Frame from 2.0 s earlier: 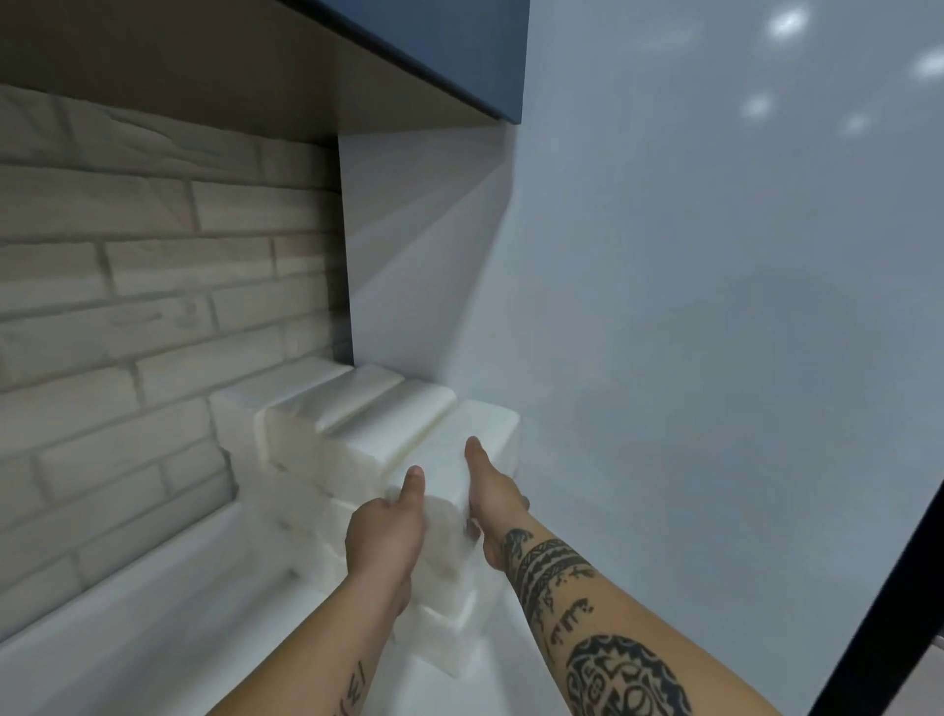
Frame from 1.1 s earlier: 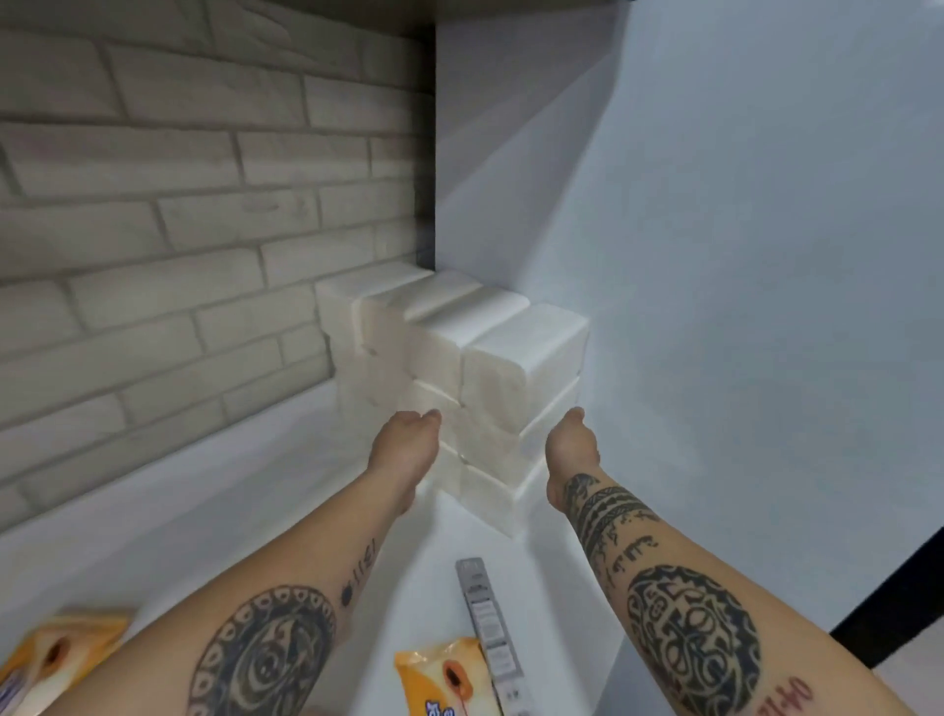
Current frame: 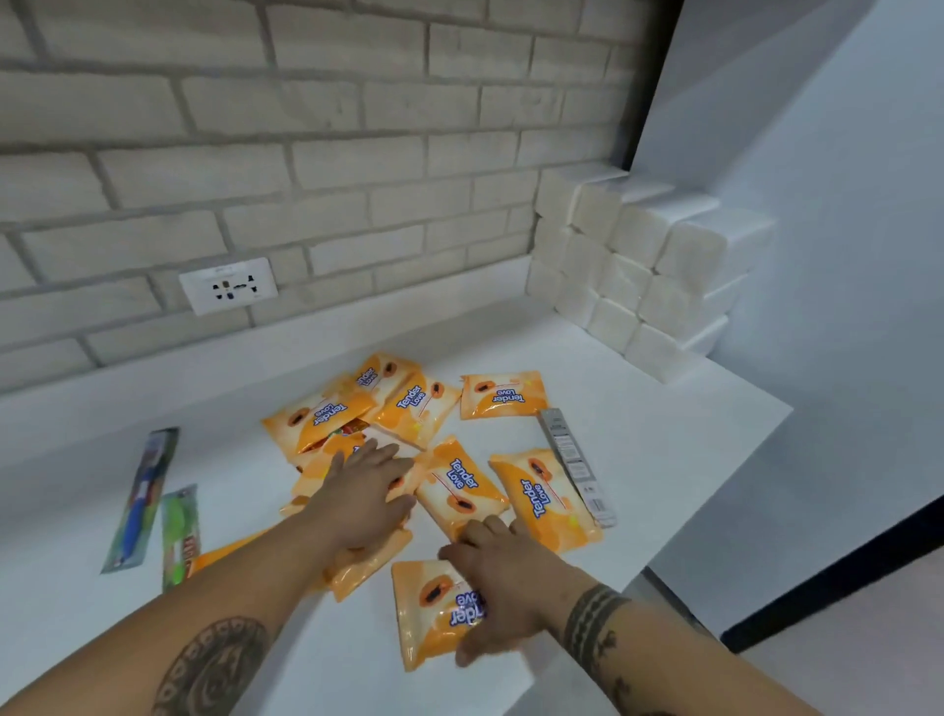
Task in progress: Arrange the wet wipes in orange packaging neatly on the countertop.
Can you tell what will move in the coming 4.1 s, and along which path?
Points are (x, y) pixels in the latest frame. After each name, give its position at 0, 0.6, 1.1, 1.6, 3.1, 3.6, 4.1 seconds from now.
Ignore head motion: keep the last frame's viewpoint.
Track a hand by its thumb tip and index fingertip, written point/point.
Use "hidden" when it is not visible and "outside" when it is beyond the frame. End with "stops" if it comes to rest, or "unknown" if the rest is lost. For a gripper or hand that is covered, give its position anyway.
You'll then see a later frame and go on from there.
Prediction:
orange wet wipes pack: (438, 608) (511, 432) (537, 394) (520, 356) (480, 315) stops
orange wet wipes pack: (503, 394) (503, 394) (503, 394) (503, 394) (503, 394) (506, 391) (510, 331)
left hand: (412, 493)/(413, 455) (517, 426)/(517, 418) (526, 398)/(523, 379) (500, 344)/(502, 347) (469, 323)/(463, 310) (504, 401)/(488, 378) (496, 349)/(487, 323)
right hand: (457, 658)/(445, 551) (490, 480)/(530, 393) (577, 361)/(574, 374) (556, 344)/(564, 339) (494, 328)/(501, 305) (507, 396)/(508, 379) (513, 339)/(526, 298)

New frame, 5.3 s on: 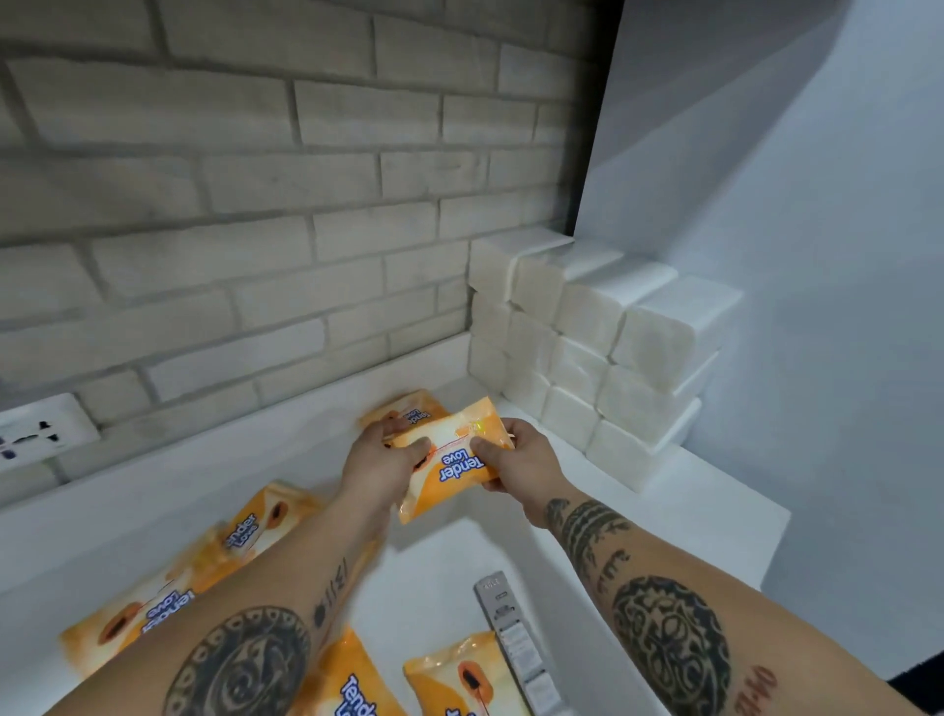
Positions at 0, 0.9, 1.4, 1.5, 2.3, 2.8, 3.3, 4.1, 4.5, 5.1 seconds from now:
orange wet wipes pack: (292, 567) (292, 567) (292, 567) (292, 567) (306, 571) (345, 528) (461, 544) (471, 515) (473, 502) (471, 489)
left hand: (426, 439)/(410, 422) (431, 488)/(420, 462) (433, 467)/(418, 443) (433, 465)/(419, 442) (306, 593)/(288, 554) (317, 528)/(322, 525) (427, 527)/(434, 527) (454, 525)/(436, 503) (475, 514)/(457, 489) (469, 502)/(460, 482)
right hand: (475, 441)/(485, 433) (447, 479)/(445, 462) (450, 455)/(443, 441) (450, 454)/(444, 439) (300, 585)/(343, 546) (349, 528)/(360, 520) (474, 529)/(486, 526) (495, 490)/(506, 473) (493, 488)/(486, 477) (487, 482)/(482, 463)

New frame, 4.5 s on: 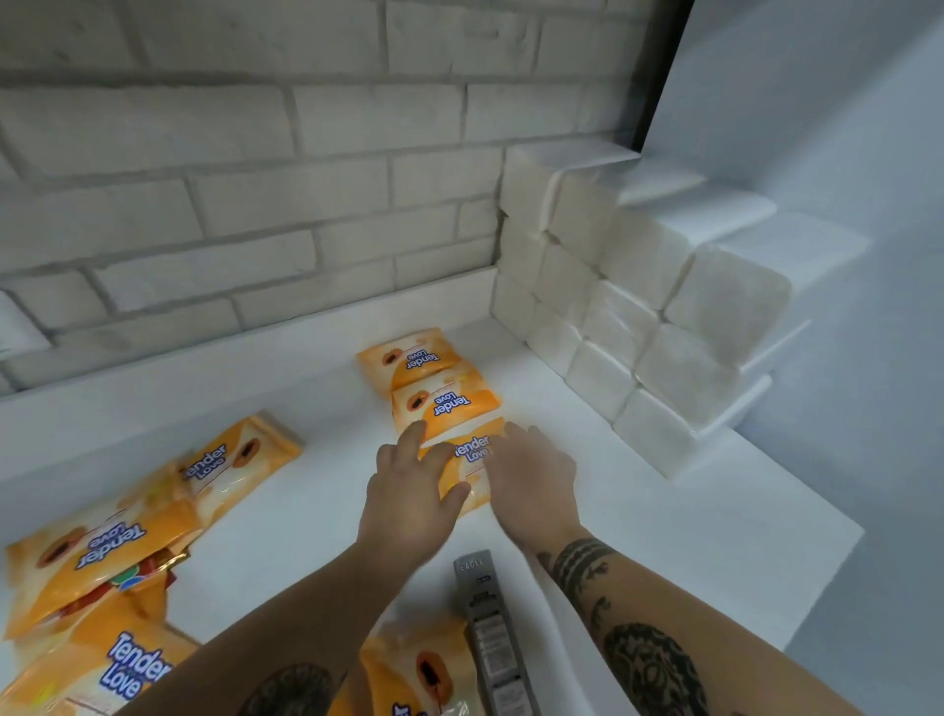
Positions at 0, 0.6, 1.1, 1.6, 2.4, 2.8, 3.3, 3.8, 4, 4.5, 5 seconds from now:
orange wet wipes pack: (425, 672) (425, 672) (425, 672) outside (292, 698) (342, 587) (391, 457) (401, 361) (402, 351) stops
left hand: (467, 480)/(452, 447) (463, 464)/(458, 439) (430, 482)/(432, 444) outside/(407, 627) (264, 613)/(265, 588) (294, 636)/(300, 616) (355, 453)/(348, 451) (380, 367)/(362, 363) (385, 360)/(363, 345) (385, 353)/(362, 341) (311, 367)/(310, 364)
right hand: (493, 452)/(489, 437) (489, 444)/(488, 421) (488, 444)/(486, 418) (446, 562)/(438, 534) (293, 657)/(303, 655) (386, 531)/(377, 534) (436, 433)/(443, 438) (439, 343)/(443, 356) (435, 335)/(442, 349) (433, 332)/(437, 334) (399, 354)/(404, 345)

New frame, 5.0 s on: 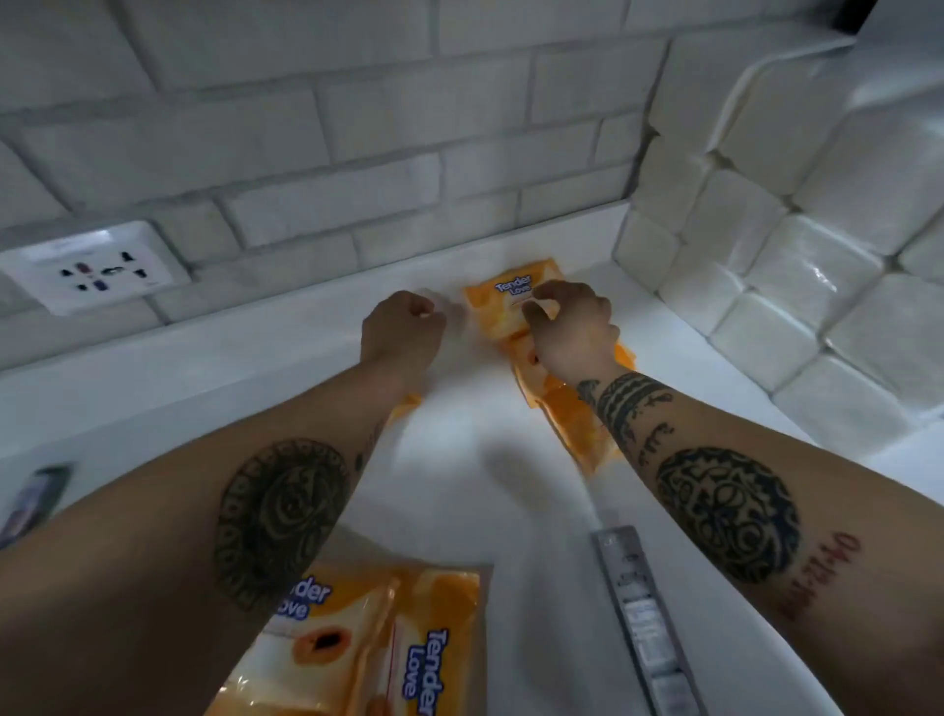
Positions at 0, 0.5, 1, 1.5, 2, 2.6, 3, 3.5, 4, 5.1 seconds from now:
orange wet wipes pack: (307, 635) (293, 603) (276, 632) (212, 641) (388, 650) (502, 441) (535, 394) (568, 364) (559, 340) (565, 341)
left hand: (437, 312)/(434, 308) (293, 581)/(320, 537) outside/(229, 566) outside/(197, 632) (349, 678)/(367, 647) (501, 437)/(503, 427) (546, 393)/(538, 382) (573, 356)/(558, 342) (568, 326)/(511, 309) (485, 534)/(469, 485)
right hand: (530, 301)/(532, 291) (283, 613)/(324, 555) outside/(276, 603) outside/(276, 552) (423, 642)/(453, 645) (539, 432)/(540, 432) (601, 357)/(575, 382) (623, 329)/(617, 349) (597, 307)/(607, 301) (515, 437)/(517, 426)

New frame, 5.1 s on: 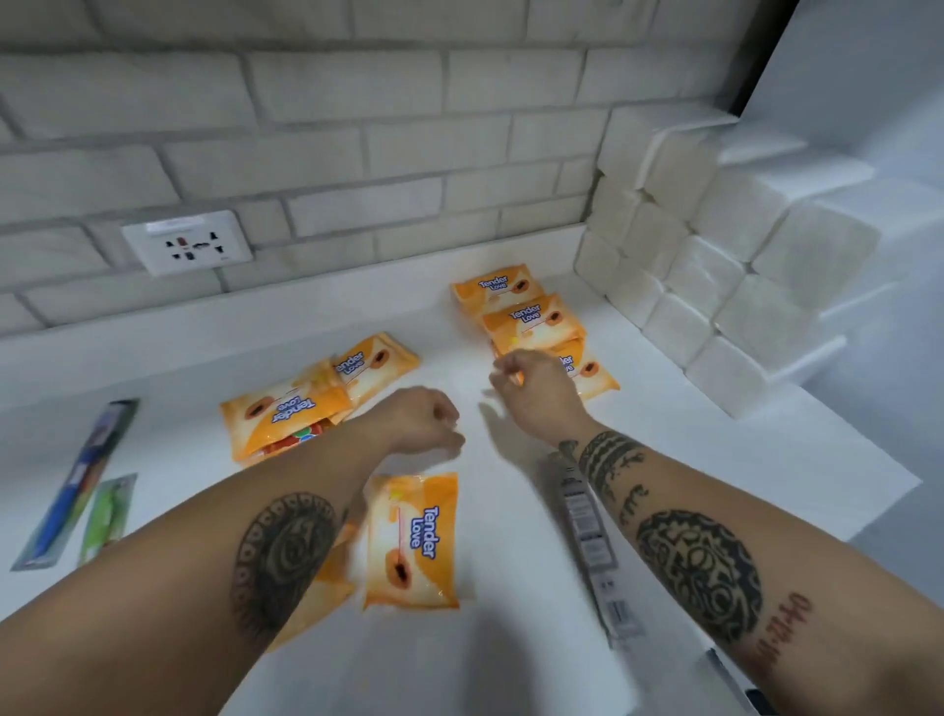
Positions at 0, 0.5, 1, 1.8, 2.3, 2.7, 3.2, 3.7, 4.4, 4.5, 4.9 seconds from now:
orange wet wipes pack: (413, 539) (436, 543) (431, 546) (474, 488) (527, 449) (559, 400) (566, 378) stops
left hand: (467, 445)/(456, 419) (420, 586)/(419, 527) (399, 528)/(361, 470) (399, 466)/(399, 477) (465, 444)/(458, 434) (537, 393)/(535, 389) (551, 370)/(543, 373) (541, 363)/(531, 366) (518, 357)/(510, 379) (510, 354)/(499, 376) (409, 394)/(402, 394)
right hand: (491, 376)/(492, 373) (420, 546)/(445, 543) (441, 570)/(447, 577) (505, 570)/(499, 547) (577, 497)/(569, 490) (619, 386)/(605, 398) (612, 350)/(608, 356) (593, 351)/(600, 353) (600, 351)/(622, 344) (600, 351)/(614, 343) (503, 372)/(506, 350)

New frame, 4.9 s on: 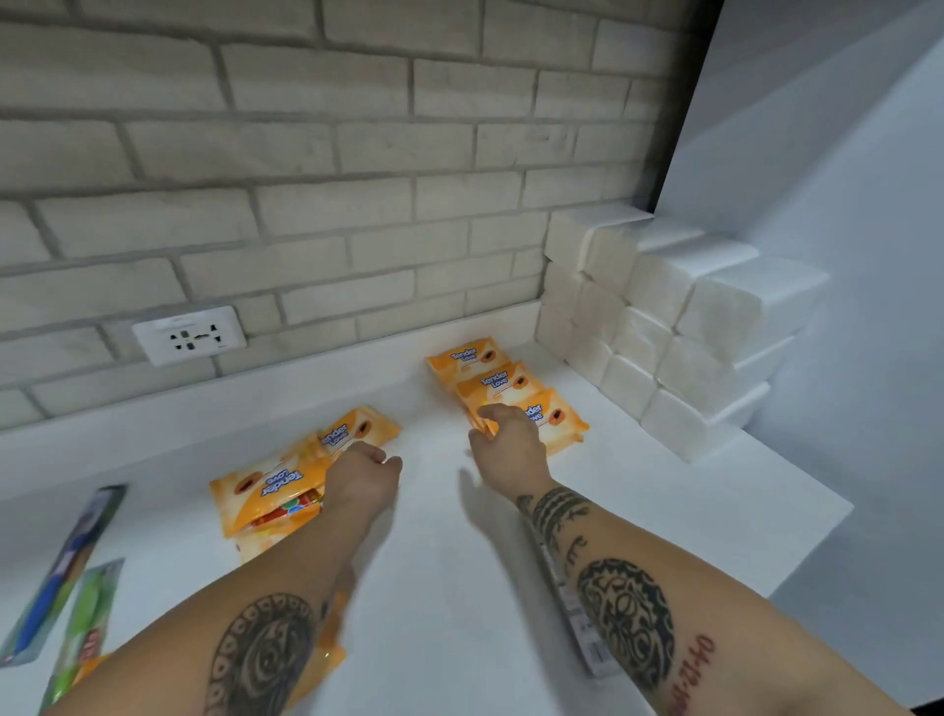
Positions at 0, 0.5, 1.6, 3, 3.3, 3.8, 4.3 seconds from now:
orange wet wipes pack: (273, 539) (286, 557) (389, 512) (510, 381) (520, 363) (497, 366) (475, 341)
left hand: (392, 458)/(385, 459) (263, 608)/(229, 586) (326, 470)/(323, 463) (487, 371)/(492, 365) (502, 353)/(499, 350) (483, 373)/(469, 371) (471, 357)/(449, 341)
right hand: (476, 431)/(478, 411) (275, 610)/(302, 577) (421, 558)/(427, 512) (548, 386)/(548, 383) (549, 361)/(550, 361) (513, 362)/(533, 352) (487, 342)/(492, 343)

